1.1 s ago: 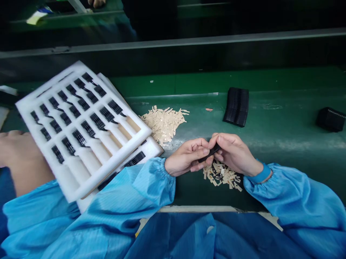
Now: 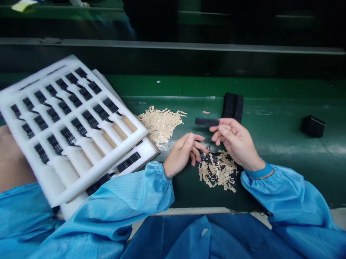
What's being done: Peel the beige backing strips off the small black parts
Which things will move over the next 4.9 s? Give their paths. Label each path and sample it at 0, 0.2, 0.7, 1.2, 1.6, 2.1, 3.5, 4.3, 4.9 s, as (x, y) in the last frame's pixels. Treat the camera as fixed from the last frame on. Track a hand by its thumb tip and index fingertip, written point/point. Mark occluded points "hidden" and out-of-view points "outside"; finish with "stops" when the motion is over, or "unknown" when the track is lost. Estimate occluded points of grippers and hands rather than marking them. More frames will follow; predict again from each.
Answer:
black rectangular plastic plate: (207, 122) (249, 96) stops
black rectangular plastic plate: hidden hidden hidden (204, 142) (194, 139) (193, 140) (174, 129) (196, 147) (196, 147)
small black flex part with gold tip: hidden hidden hidden hidden hidden (213, 145) (207, 138) (205, 146) (205, 145)
left hand: (197, 133)/(203, 140) (197, 134)/(203, 141) (199, 137)/(204, 142) (208, 146)/(201, 144) (198, 134)/(195, 135) (205, 142)/(202, 144) (184, 132)/(184, 125) (202, 147)/(203, 146) (202, 146)/(203, 145)
right hand: (219, 127)/(217, 125) (225, 123)/(225, 122) (232, 129)/(233, 127) (208, 147)/(212, 150) (214, 156)/(216, 154) (216, 145)/(214, 146) (210, 141)/(210, 142) (210, 145)/(210, 148) (208, 144)/(208, 146)

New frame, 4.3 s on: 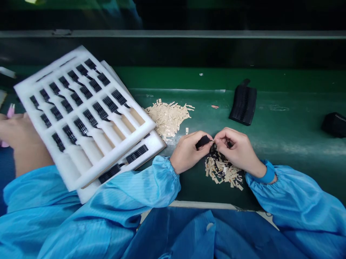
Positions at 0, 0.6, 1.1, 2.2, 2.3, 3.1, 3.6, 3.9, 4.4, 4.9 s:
black rectangular plastic plate: (203, 142) (203, 142) (190, 130) (205, 140) (209, 144) (213, 137) (213, 137) (213, 137) (213, 136) (209, 134)
small black flex part with gold tip: (213, 141) (213, 140) (202, 126) (215, 134) (216, 136) (220, 134) (219, 136) (219, 136) (219, 137) (213, 131)
left hand: (209, 142)/(210, 141) (209, 142)/(210, 140) (199, 128)/(198, 129) (210, 139)/(209, 136) (211, 143)/(211, 140) (213, 143)/(217, 135) (214, 144)/(217, 135) (215, 144)/(218, 135) (215, 144)/(217, 137) (212, 133)/(211, 133)
right hand: (217, 140)/(217, 144) (216, 139)/(215, 142) (218, 133)/(213, 132) (220, 132)/(219, 143) (218, 136)/(221, 145) (219, 137)/(222, 139) (218, 139)/(221, 141) (217, 139)/(221, 141) (218, 140)/(219, 142) (231, 131)/(228, 125)

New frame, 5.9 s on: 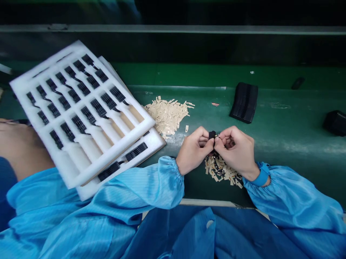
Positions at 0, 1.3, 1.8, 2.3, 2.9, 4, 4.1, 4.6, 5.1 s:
black rectangular plastic plate: (212, 138) (211, 137) (215, 137) (218, 142) (219, 139) (216, 137) (216, 137) (223, 148) (221, 140)
left hand: (217, 141)/(208, 143) (216, 137)/(213, 140) (219, 140)/(214, 142) (220, 141)/(214, 147) (217, 137)/(211, 144) (213, 134)/(211, 144) (213, 134)/(212, 144) (220, 142)/(216, 151) (218, 138)/(219, 143)
right hand: (218, 140)/(221, 142) (226, 131)/(226, 130) (217, 135)/(222, 137) (221, 138)/(221, 137) (225, 133)/(226, 134) (226, 126)/(226, 126) (225, 128)/(220, 122) (227, 137)/(218, 147) (210, 146)/(208, 136)

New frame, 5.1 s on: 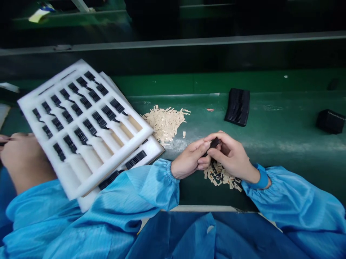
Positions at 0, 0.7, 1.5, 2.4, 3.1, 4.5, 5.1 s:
black rectangular plastic plate: (212, 145) (259, 82) stops
black rectangular plastic plate: hidden hidden (224, 125) (203, 139) (190, 133) (197, 136) (195, 136)
left hand: (213, 143)/(215, 147) (204, 135)/(211, 149) (210, 140)/(210, 140) (212, 141)/(210, 145) (200, 132)/(196, 137) (209, 136)/(209, 137) (205, 137)/(203, 137)
right hand: (206, 150)/(204, 141) (230, 119)/(229, 116) (224, 131)/(230, 132) (219, 141)/(222, 140) (214, 139)/(214, 139) (213, 138)/(216, 138) (208, 141)/(210, 144)

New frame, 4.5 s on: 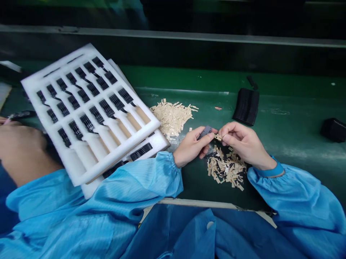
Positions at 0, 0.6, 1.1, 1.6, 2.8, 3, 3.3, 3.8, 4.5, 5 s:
black rectangular plastic plate: (204, 133) (202, 133) (203, 134) (202, 132) (205, 137) (183, 121) (191, 126) (184, 122) (203, 133) (213, 139)
small black flex part with gold tip: (218, 137) (213, 138) (213, 136) (217, 138) (214, 139) (195, 118) (204, 124) (196, 119) (223, 131) (219, 134)
beige backing strip: hidden hidden hidden hidden hidden (214, 130) (209, 135) hidden hidden hidden
left hand: (217, 134)/(216, 135) (212, 135)/(209, 135) (209, 134)/(202, 140) (212, 134)/(211, 134) (212, 139)/(206, 143) (194, 119)/(193, 122) (202, 124)/(200, 126) (194, 120)/(194, 123) (215, 140)/(211, 130) (215, 145)/(219, 137)
right hand: (222, 136)/(224, 137) (216, 139)/(216, 142) (218, 138)/(218, 141) (220, 138)/(221, 141) (219, 139)/(218, 142) (222, 132)/(221, 136) (214, 136)/(211, 136) (226, 126)/(225, 129) (221, 134)/(225, 135) (220, 138)/(223, 140)

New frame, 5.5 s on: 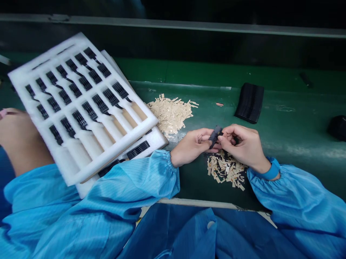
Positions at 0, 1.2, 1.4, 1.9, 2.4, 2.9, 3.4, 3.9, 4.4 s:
left hand: (217, 144)/(221, 136) (218, 139)/(213, 137) (213, 136)/(214, 133) (216, 143)/(212, 139) (214, 144)/(213, 139) (215, 142)/(213, 140) (219, 142)/(212, 139) (221, 140)/(215, 143) (218, 137)/(213, 141)
right hand: (220, 138)/(223, 139) (222, 136)/(226, 139) (222, 135)/(222, 132) (221, 140)/(224, 142) (220, 139)/(224, 141) (224, 135)/(226, 126) (220, 134)/(225, 136) (224, 139)/(224, 136) (228, 131)/(228, 130)

